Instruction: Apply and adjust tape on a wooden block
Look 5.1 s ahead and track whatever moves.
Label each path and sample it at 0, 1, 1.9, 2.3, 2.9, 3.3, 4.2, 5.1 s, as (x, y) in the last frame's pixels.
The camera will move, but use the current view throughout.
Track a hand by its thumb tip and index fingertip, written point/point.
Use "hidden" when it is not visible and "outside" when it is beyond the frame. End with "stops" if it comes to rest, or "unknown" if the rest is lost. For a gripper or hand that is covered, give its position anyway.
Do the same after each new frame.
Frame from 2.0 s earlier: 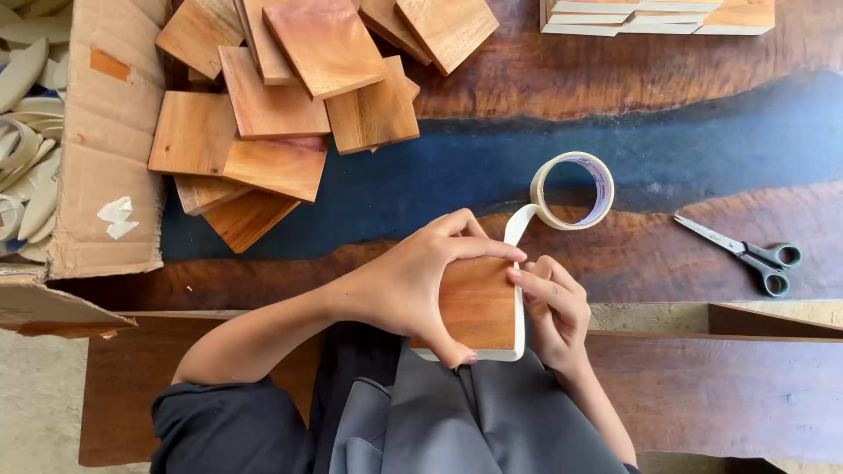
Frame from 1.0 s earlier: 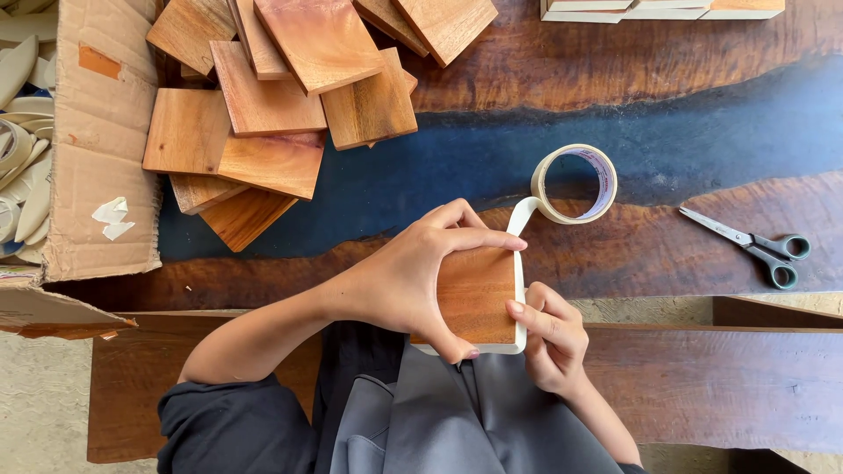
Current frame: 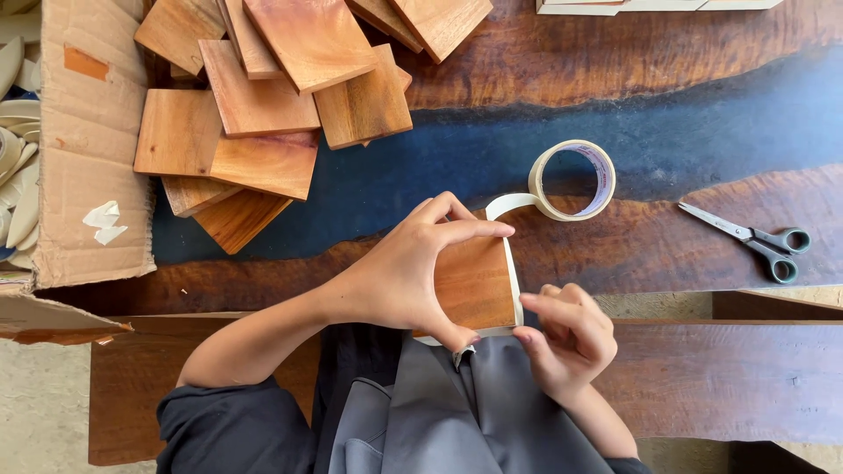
square wooden block with taped edges: (468, 284) (483, 275) (435, 295) (432, 290) (419, 268) (404, 260) (434, 250) (465, 307)
roll of masking tape: (572, 180) (583, 196) (549, 212) (575, 204) (540, 242) (554, 245) (567, 206) (724, 91)
left hand: (473, 349)/(513, 233) (466, 326)/(512, 195) (457, 340)/(470, 234) (459, 355)/(456, 245) (432, 326)/(450, 215) (421, 307)/(433, 206) (442, 271)/(466, 201) (461, 346)/(498, 273)
right hand: (519, 334)/(529, 298) (490, 272)/(477, 236) (455, 278)/(467, 232) (486, 295)/(502, 215) (537, 248)/(526, 225) (560, 206)/(550, 201) (592, 170)/(594, 164) (683, 100)/(682, 98)

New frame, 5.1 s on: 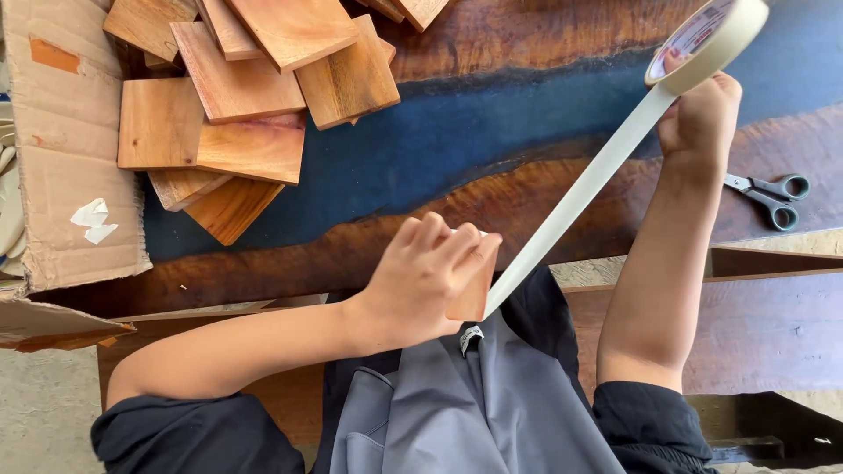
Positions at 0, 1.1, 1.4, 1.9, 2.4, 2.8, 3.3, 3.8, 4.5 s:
square wooden block with taped edges: (461, 279) (443, 233) (446, 240) (449, 248) (450, 249) (451, 257) (454, 265) stops
roll of masking tape: (707, 39) (664, 40) stops
left hand: (461, 319)/(491, 242) (471, 289)/(487, 187) (468, 299)/(488, 199) (471, 308)/(492, 202) (473, 312)/(493, 202) (469, 319)/(496, 211) (466, 333)/(501, 218) stops
right hand: (667, 53)/(665, 52) (498, 232)/(502, 237) (491, 227)/(503, 232) (491, 228)/(501, 234) (488, 230)/(498, 236) (487, 253)/(506, 214) (502, 220)/(509, 225) stops

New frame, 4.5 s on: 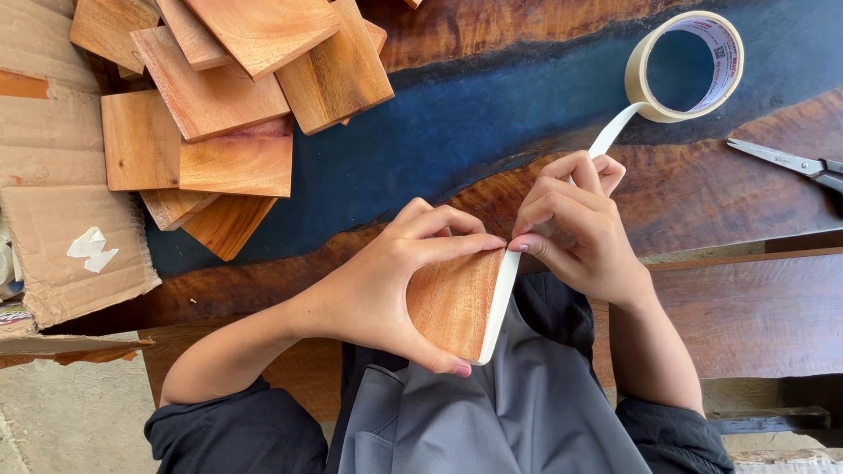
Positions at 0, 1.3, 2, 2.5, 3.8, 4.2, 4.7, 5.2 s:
square wooden block with taped edges: (453, 302) (454, 304) (455, 308) (445, 314) (457, 308) (454, 300) (455, 294) (447, 258)
left hand: (467, 379)/(504, 243) (465, 380)/(504, 245) (468, 385)/(514, 256) (460, 387)/(501, 276) (473, 383)/(512, 244) (468, 370)/(506, 231) (477, 368)/(504, 227) (484, 288)/(477, 186)
right hand: (511, 239)/(522, 241) (510, 239)/(519, 239) (509, 241)/(508, 228) (561, 289)/(539, 244) (551, 333)/(508, 262) (534, 419)/(491, 369) (524, 378)/(488, 344) (534, 356)/(506, 303)

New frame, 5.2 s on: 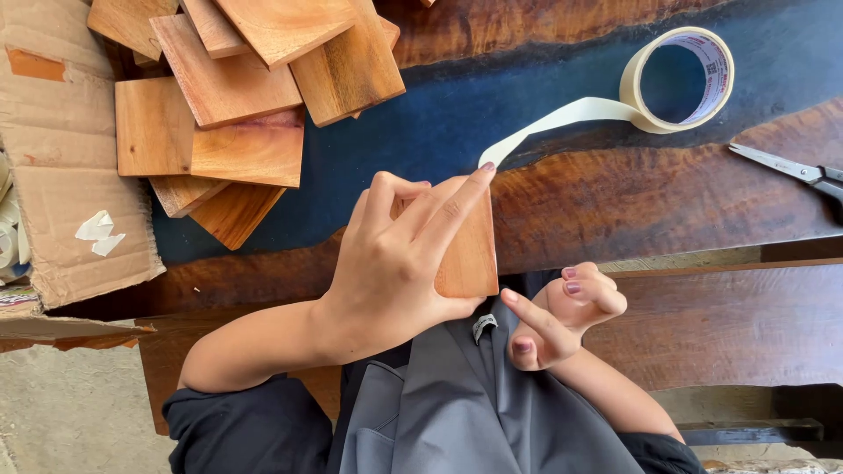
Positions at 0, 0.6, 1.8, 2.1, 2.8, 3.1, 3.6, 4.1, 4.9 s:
square wooden block with taped edges: (452, 244) (451, 251) (476, 273) (476, 294) (446, 272) (437, 276) (433, 283) (434, 263) (459, 306)
left hand: (487, 277)/(485, 170) (485, 267)/(495, 189) (498, 352)/(499, 208) (472, 349)/(502, 202) (436, 262)/(498, 249) (439, 271)/(487, 243) (475, 297)/(482, 243) (459, 317)/(466, 216) (474, 371)/(500, 261)
right hand: (534, 346)/(508, 294) (528, 328)/(506, 267) (579, 250)/(552, 177) (493, 280)/(473, 236) (479, 287)/(519, 237) (474, 284)/(495, 259) (535, 262)/(509, 221) (509, 243)/(504, 234) (507, 231)/(499, 231)

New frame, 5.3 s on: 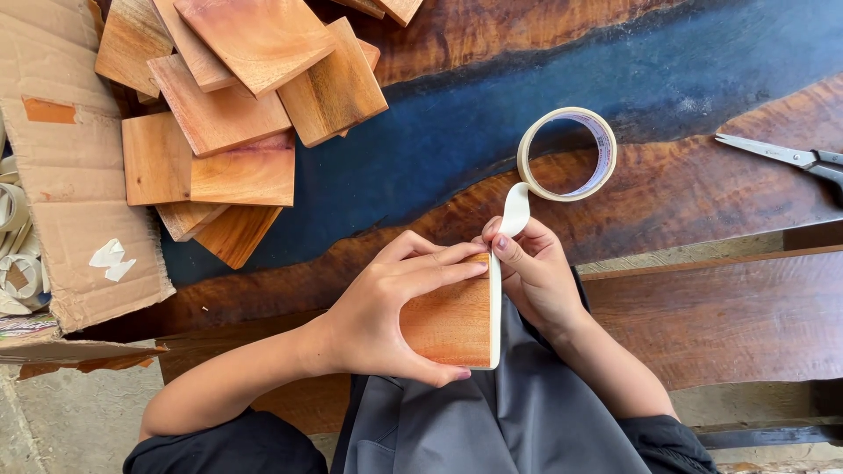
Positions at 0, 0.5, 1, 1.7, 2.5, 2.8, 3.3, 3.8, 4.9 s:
square wooden block with taped edges: (448, 313) (449, 311) (450, 312) (446, 304) (440, 297) (439, 295) (430, 271) (436, 275) (454, 269)
left hand: (467, 375)/(486, 265) (469, 373)/(488, 263) (469, 373)/(487, 262) (457, 361)/(485, 253) (453, 363)/(475, 233) (454, 359)/(476, 233) (458, 331)/(459, 208) (454, 326)/(461, 227) (453, 339)/(467, 220)
right hand: (496, 242)/(492, 239) (496, 239)/(491, 239) (493, 239)/(492, 241) (496, 242)/(459, 235) (508, 288)/(482, 270) (502, 322)/(475, 308) (484, 319)/(486, 304) (478, 305)/(486, 302) (526, 223)/(453, 208)

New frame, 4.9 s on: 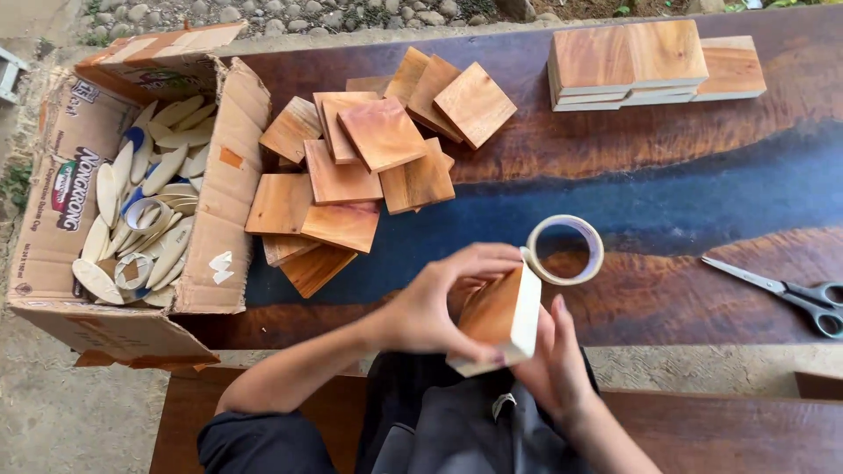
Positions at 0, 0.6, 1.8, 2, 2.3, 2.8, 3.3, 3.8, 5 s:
square wooden block with taped edges: (498, 319) (469, 287) (461, 311) (461, 310) (469, 284) (446, 275) (432, 270) (437, 243) (462, 287)
roll of masking tape: (565, 250) (574, 258) (574, 255) (574, 257) (572, 255) (510, 298) (555, 297) (590, 276) (631, 245)
left hand: (499, 360)/(520, 269) (443, 264)/(483, 227) (490, 324)/(497, 275) (504, 307)/(504, 277) (500, 317)/(502, 246) (462, 323)/(487, 239) (452, 299)/(472, 233) (462, 276)/(471, 217) (477, 334)/(492, 253)
right hand: (557, 295)/(495, 281) (510, 304)/(491, 273) (489, 304)/(506, 290) (493, 302)/(507, 289) (493, 310)/(504, 266) (512, 297)/(507, 275) (568, 267)/(566, 264) (616, 251)/(622, 253) (501, 313)/(515, 313)

